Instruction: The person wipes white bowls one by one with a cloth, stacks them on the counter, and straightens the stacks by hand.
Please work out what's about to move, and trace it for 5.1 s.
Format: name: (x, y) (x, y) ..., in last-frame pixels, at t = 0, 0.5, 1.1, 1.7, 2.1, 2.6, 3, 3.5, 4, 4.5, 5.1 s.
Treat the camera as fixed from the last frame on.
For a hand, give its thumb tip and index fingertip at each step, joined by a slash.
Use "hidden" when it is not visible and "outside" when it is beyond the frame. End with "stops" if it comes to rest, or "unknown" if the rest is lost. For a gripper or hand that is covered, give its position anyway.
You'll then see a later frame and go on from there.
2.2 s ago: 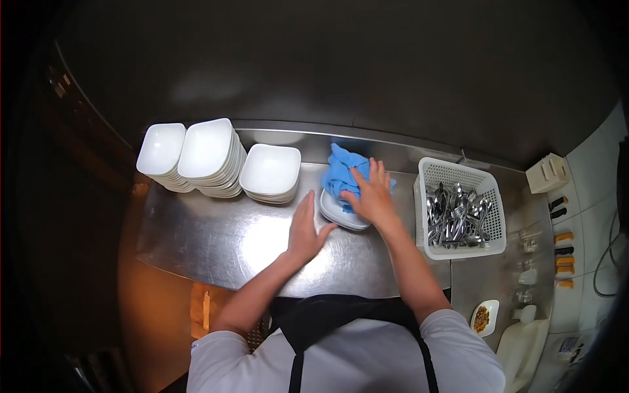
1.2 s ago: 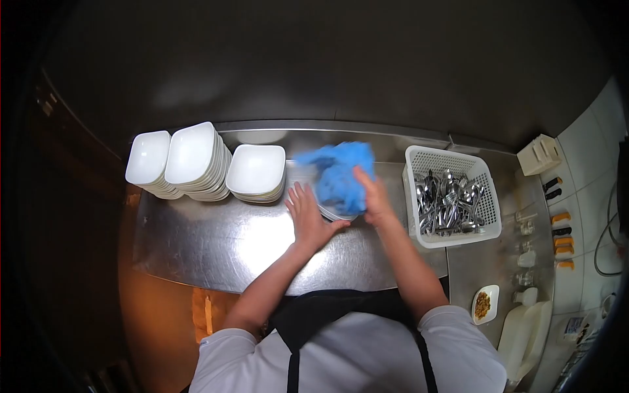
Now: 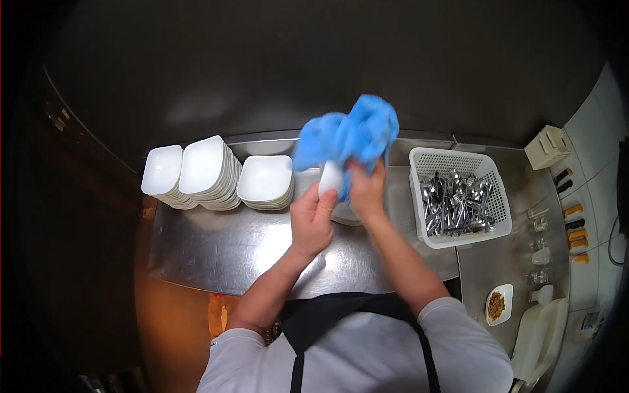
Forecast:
blue cloth: (349, 136) (353, 168) (344, 162) (332, 181) (342, 175) (336, 189) (336, 180) (383, 167) (369, 187) (333, 176) (353, 208)
white square bowl: (331, 177) (267, 172) (259, 174) stops
white square bowl: (345, 208) (345, 208) (333, 195) (339, 191) (342, 188) (344, 186) (342, 190) (340, 190) (366, 165) (335, 145) (293, 153)
left hand: (333, 192)/(339, 186) (287, 200)/(288, 190) (328, 213)/(312, 188) (334, 202)/(333, 180) (336, 186)/(332, 167) (352, 231)/(320, 195) (356, 227)/(308, 192) (346, 224)/(331, 189) (367, 200)/(370, 187) (331, 188)/(330, 171) (303, 192)/(310, 176)
right hand: (347, 157)/(347, 149) (372, 166)/(360, 160) (362, 190)/(350, 168) (328, 211)/(339, 153) (336, 197)/(343, 162) (317, 212)/(329, 188) (327, 203)/(338, 174) (395, 152)/(381, 150) (353, 214)/(362, 189) (329, 202)/(332, 180) (369, 165)/(347, 166)

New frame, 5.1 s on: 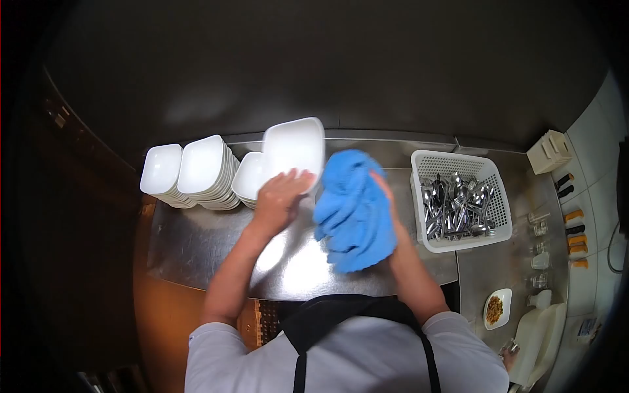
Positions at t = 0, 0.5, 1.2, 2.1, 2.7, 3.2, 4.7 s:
blue cloth: (354, 211) (393, 182) (330, 192) (402, 170) (422, 199) (420, 202) (424, 209)
white square bowl: (294, 154) (264, 174) stops
white square bowl: (334, 185) (334, 185) (351, 189) (347, 195) (345, 193) (345, 194) (344, 188)
left hand: (303, 194)/(310, 178) (262, 202)/(266, 179) (347, 226)/(310, 194) (348, 231)/(350, 216) (346, 221)/(350, 214) (341, 222)/(341, 218) (353, 217)/(358, 204)
right hand: (371, 169)/(348, 169) (411, 163)/(400, 154) (326, 197)/(333, 195) (436, 156)/(410, 148) (437, 201)/(433, 190) (437, 204)/(433, 193) (437, 210)/(435, 199)

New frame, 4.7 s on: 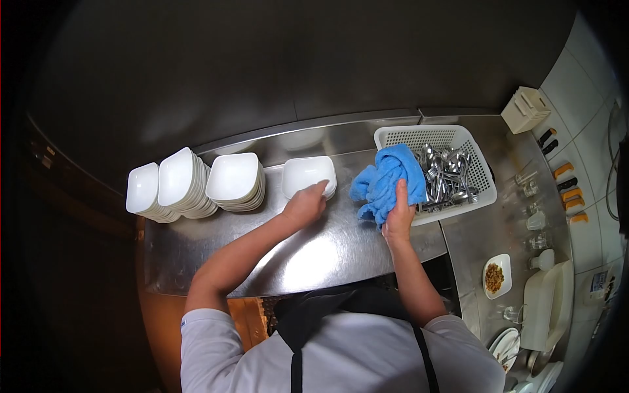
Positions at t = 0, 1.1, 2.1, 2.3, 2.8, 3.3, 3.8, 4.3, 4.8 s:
blue cloth: (389, 183) (381, 176) (307, 124) (309, 240) (323, 184) (301, 151) (287, 154) (292, 173) (368, 135)
white square bowl: (309, 176) (310, 174) (305, 175) (284, 165) (230, 174) stops
white square bowl: hidden hidden (294, 182) (294, 182) (294, 182) (294, 182) (294, 184) (312, 173) (308, 171)
left hand: (322, 203)/(326, 189) (313, 206)/(318, 191) (321, 210)/(322, 202) (310, 204)/(305, 183) (256, 187)/(249, 188) (322, 208)/(281, 192) (313, 204)/(281, 189) (311, 205)/(284, 187) (316, 191)/(314, 194)
right hand: (402, 181)/(401, 171) (393, 176)/(393, 167) (313, 134)/(302, 138) (303, 168)/(286, 179) (335, 157)/(319, 163) (298, 172)/(307, 146) (286, 175)/(295, 156) (287, 166)/(288, 171) (382, 131)/(376, 125)

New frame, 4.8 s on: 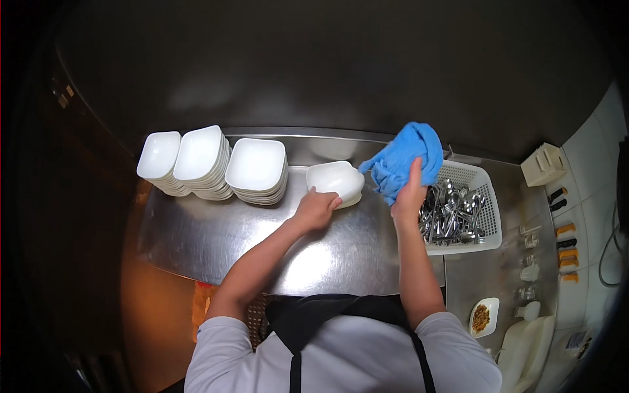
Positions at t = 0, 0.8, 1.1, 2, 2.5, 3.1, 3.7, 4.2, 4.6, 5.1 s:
blue cloth: (405, 161) (331, 136) (322, 237) (377, 154) (327, 182) (324, 180) (405, 172) (360, 181) (294, 206) (356, 153)
white square bowl: (335, 181) (331, 186) (334, 152) (255, 162) (255, 162) (255, 162) (255, 162) (255, 162) (255, 162) hidden
white square bowl: (347, 199) (347, 199) (347, 199) (347, 199) (337, 180) (335, 179) (333, 177) (331, 156) (321, 161) (254, 159)
left hand: (339, 202)/(335, 204) (339, 196)/(343, 188) (332, 197)/(341, 184) (277, 207)/(280, 185) (328, 210)/(312, 188) (323, 207)/(306, 187) (345, 201)/(343, 191) (345, 202)/(349, 199) (327, 210)/(339, 189) (258, 188)/(262, 182)
right hand: (420, 160)/(413, 152) (340, 157)/(345, 136) (345, 166)/(327, 165) (357, 160)/(363, 150) (310, 191)/(316, 189) (304, 198)/(318, 188) (407, 182)/(409, 168) (350, 187)/(352, 174) (332, 182)/(319, 185) (336, 162)/(351, 156)

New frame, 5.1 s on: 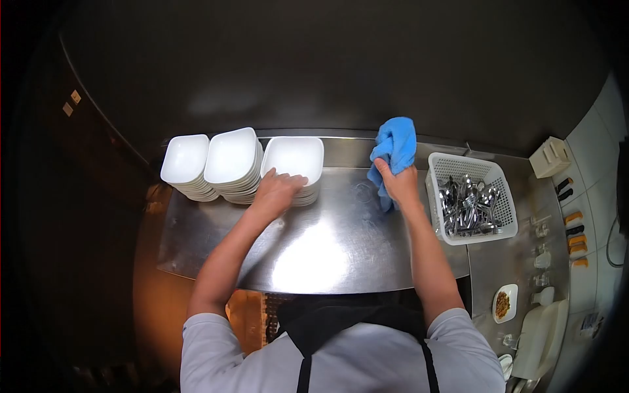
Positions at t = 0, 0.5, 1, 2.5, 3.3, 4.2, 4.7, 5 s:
blue cloth: (393, 152) (388, 183) stops
left hand: (298, 189)/(301, 182) (292, 213)/(283, 198) (286, 195)/(264, 188) (290, 185)/(266, 177) unknown
right hand: (377, 161)/(387, 155) (344, 177)/(349, 169) (313, 154)/(312, 151) unknown

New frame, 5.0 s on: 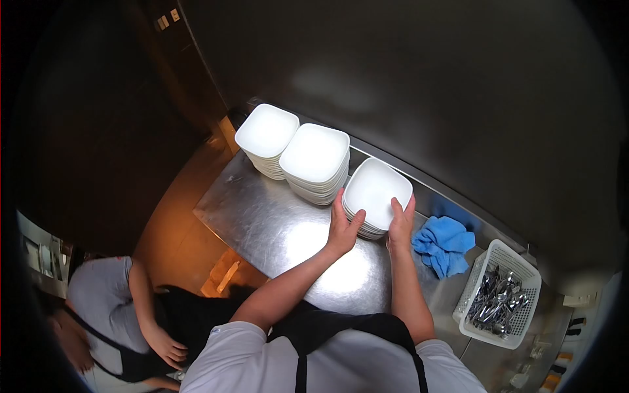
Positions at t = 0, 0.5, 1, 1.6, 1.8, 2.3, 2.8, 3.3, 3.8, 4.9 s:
left hand: (362, 211)/(341, 190) (343, 230)/(328, 206) (329, 266)/(338, 256) (330, 290)/(342, 279) (329, 291)/(340, 279) (328, 293)/(339, 282) (331, 298)/(340, 287) (329, 299)/(337, 289) (328, 303)/(343, 280) (328, 302)/(334, 289)
right hand: (394, 199)/(405, 189) (409, 239)/(418, 230) (370, 261)/(391, 262) (338, 291)/(364, 296) (336, 289)/(362, 293) (320, 282)/(349, 282) (335, 296)/(362, 298) (333, 304)/(358, 306) (333, 313)/(358, 316) (334, 303)/(359, 308)

